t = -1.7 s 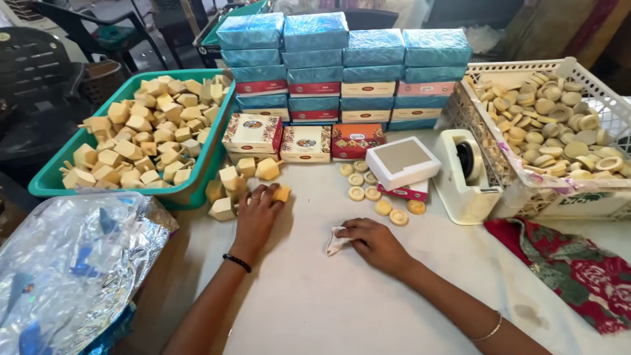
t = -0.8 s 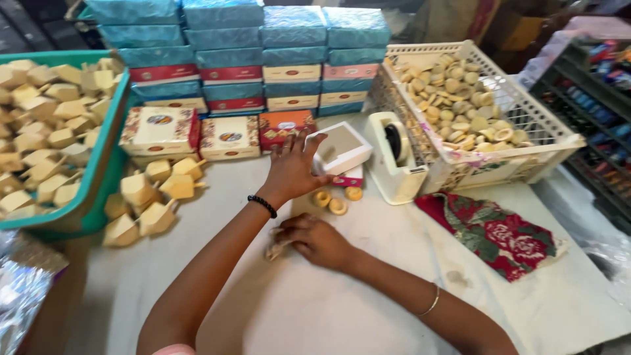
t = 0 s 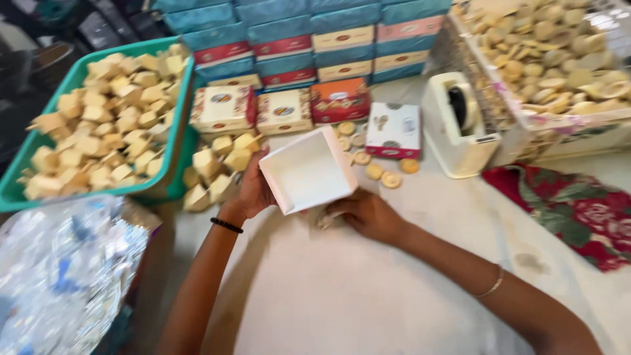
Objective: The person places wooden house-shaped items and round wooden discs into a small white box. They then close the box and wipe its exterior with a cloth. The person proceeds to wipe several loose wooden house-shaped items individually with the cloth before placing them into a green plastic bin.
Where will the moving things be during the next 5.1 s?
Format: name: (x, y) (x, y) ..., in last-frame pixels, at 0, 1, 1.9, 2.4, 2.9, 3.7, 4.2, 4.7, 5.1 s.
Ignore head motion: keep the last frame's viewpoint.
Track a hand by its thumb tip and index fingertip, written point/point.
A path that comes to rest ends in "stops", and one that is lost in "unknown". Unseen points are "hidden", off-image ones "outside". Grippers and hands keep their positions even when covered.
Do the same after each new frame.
small white box tray: (308, 171) (338, 223) (338, 223) (333, 218) stops
pale pink wiping cloth: (328, 219) (403, 194) stops
pale wooden house-shaped top: (205, 163) hidden (325, 193) (337, 199) (336, 195) stops
yellowish wooden house-shaped top: (238, 159) (238, 159) (238, 159) (238, 159) (238, 159) (245, 157) (249, 164) (290, 174) (333, 217)
left hand: (260, 147)/(295, 157) (239, 169)/(225, 155) (324, 208)/(326, 181) (329, 219)/(341, 172) (328, 207)/(334, 179) (258, 163)/(244, 145) (251, 169)/(244, 160) (288, 186)/(291, 148) (324, 231)/(336, 202)
right hand: (345, 220)/(331, 213) (423, 190)/(406, 167) (410, 201)/(399, 168) (411, 203)/(395, 164) (415, 202)/(398, 165) (414, 203)/(401, 163) (409, 204)/(393, 165) (410, 205)/(391, 168) (403, 203)/(390, 165)

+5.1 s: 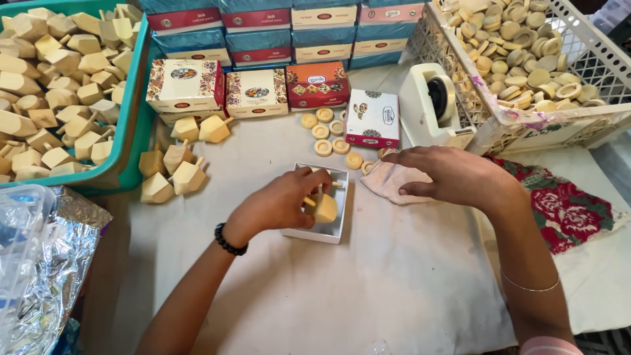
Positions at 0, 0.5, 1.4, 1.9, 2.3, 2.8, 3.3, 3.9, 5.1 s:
small white box tray: (317, 205) (317, 205) (317, 205) (317, 205) (317, 205) (317, 205) (317, 205) (266, 195) (259, 181)
white and magenta printed box lid: (373, 118) (373, 118) (373, 118) (373, 118) (371, 120) (379, 68) stops
pale pink wiping cloth: (393, 182) (393, 182) (390, 190) (420, 213) (428, 218) (428, 218) (428, 218) (428, 218) (406, 211)
yellowish wooden house-shaped top: (323, 208) (310, 221) hidden hidden hidden hidden hidden (268, 212) (261, 198)
round wooden disc: (323, 148) (323, 148) (323, 148) (323, 148) (323, 148) (323, 148) (323, 148) (323, 148) (343, 199)
left hand: (311, 222)/(325, 191) (289, 223)/(312, 207) (309, 241)/(316, 241) (307, 247)/(316, 240) (310, 247)/(318, 242) (310, 249)/(317, 244) (310, 249)/(318, 243) (301, 224)/(290, 195) (337, 206)/(339, 195)
right hand: (397, 193)/(382, 153) (397, 193)/(383, 155) (398, 191)/(362, 173) (403, 200)/(410, 192) (388, 172)/(370, 164) (394, 171)/(371, 142) (395, 164)/(372, 144) (422, 173)/(403, 134) (374, 191)/(379, 182)

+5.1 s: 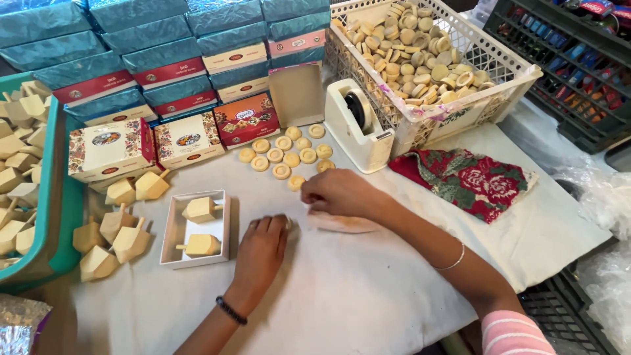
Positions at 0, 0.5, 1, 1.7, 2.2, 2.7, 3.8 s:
pale pink wiping cloth: (342, 222) (287, 254) (281, 245) (276, 243) (283, 240) (278, 238) (276, 241)
round wooden disc: (287, 224) (271, 252) (268, 250) (271, 251) (276, 246) (278, 251) (278, 253)
left hand: (282, 232)/(282, 222) (287, 266)/(268, 239) (288, 266)/(266, 236) (280, 264)/(260, 238) (289, 259)/(273, 242) (283, 261)/(268, 247) (286, 265)/(268, 243)
right hand: (312, 210)/(315, 201) (281, 254)/(275, 242) (282, 255)/(275, 249) (279, 253)/(275, 238) (285, 239)/(282, 230) (287, 243)/(284, 236) (284, 246)/(279, 239)

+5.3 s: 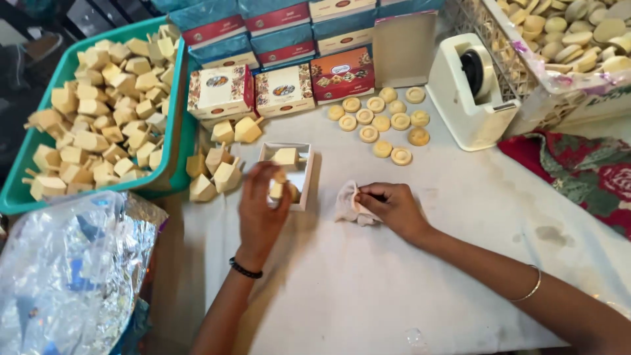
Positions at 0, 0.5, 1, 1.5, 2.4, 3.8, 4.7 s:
pale pink wiping cloth: (352, 205) (353, 208) (354, 210) (358, 214) (357, 213) (375, 209) (380, 206)
round wooden disc: (277, 187) (291, 180) (299, 176) (306, 180) hidden (308, 174) (308, 174)
round wooden disc: (351, 105) (351, 105) (351, 105) (351, 105) hidden (359, 210) (366, 204)
left hand: (289, 187)/(283, 171) (305, 176)/(297, 173) (297, 183)/(297, 180) (303, 186)/(302, 175) (383, 146)/(386, 118) (371, 220)/(356, 202) (366, 216)/(364, 193)
right hand: (360, 198)/(358, 197) (357, 200)/(355, 198) (358, 203)/(357, 202) (361, 207)/(360, 206) (361, 212)/(359, 209) (377, 205)/(372, 199) (379, 201)/(377, 194)

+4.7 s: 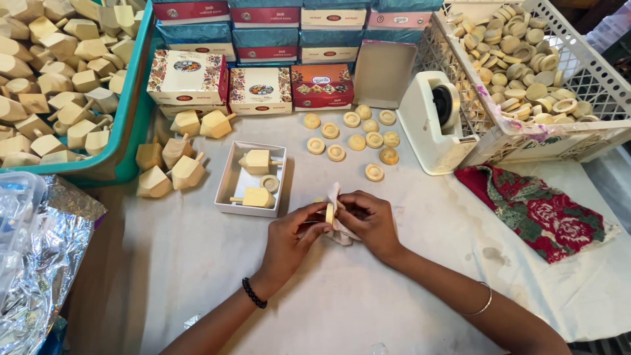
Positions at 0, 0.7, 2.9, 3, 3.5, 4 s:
pale pink wiping cloth: (339, 217) (340, 223) (313, 230) (315, 238) (316, 261) (338, 189)
round wooden disc: (329, 214) (334, 215) (233, 174) stops
yellowish round wooden disc: hidden hidden (336, 164) (349, 145) (355, 154) (321, 194)
left hand: (327, 226)/(326, 203) (333, 236)/(334, 224) (312, 197)/(319, 194) (323, 172)/(333, 166) (344, 160)/(351, 154) (317, 209)/(316, 192)
right hand: (338, 211)/(336, 204) (338, 217)/(329, 214) (334, 257)/(326, 254) (332, 259)/(327, 257) (324, 259)/(321, 258) (345, 190)/(339, 186)

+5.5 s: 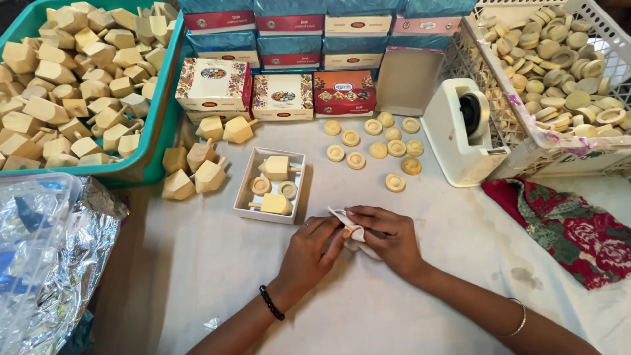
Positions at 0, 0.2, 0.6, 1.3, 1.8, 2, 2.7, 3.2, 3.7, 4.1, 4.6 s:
pale pink wiping cloth: (357, 235) (355, 232) (362, 240) (352, 229) (359, 236) (354, 227) (359, 237) (343, 244) (339, 251) stops
yellowish round wooden disc: (349, 230) (347, 228) (354, 221) (346, 232) (354, 221) (350, 228) (347, 229) (258, 176) (264, 179) stops
left hand: (344, 233)/(341, 222) (348, 238)/(343, 225) (346, 239)/(349, 214) (344, 239)/(339, 217) (349, 239)/(346, 218) (348, 239)/(340, 211) (343, 241)/(340, 206) (257, 182)/(250, 169) (259, 185)/(265, 173) (262, 185)/(265, 175) (258, 185)/(261, 168)
right hand: (360, 229)/(350, 214) (362, 230)/(352, 214) (359, 231)/(352, 225) (362, 232)/(352, 219) (361, 223)/(354, 213) (364, 226)/(357, 214) (356, 231)/(350, 223) (348, 238)/(342, 232) (347, 248)/(337, 240) stops

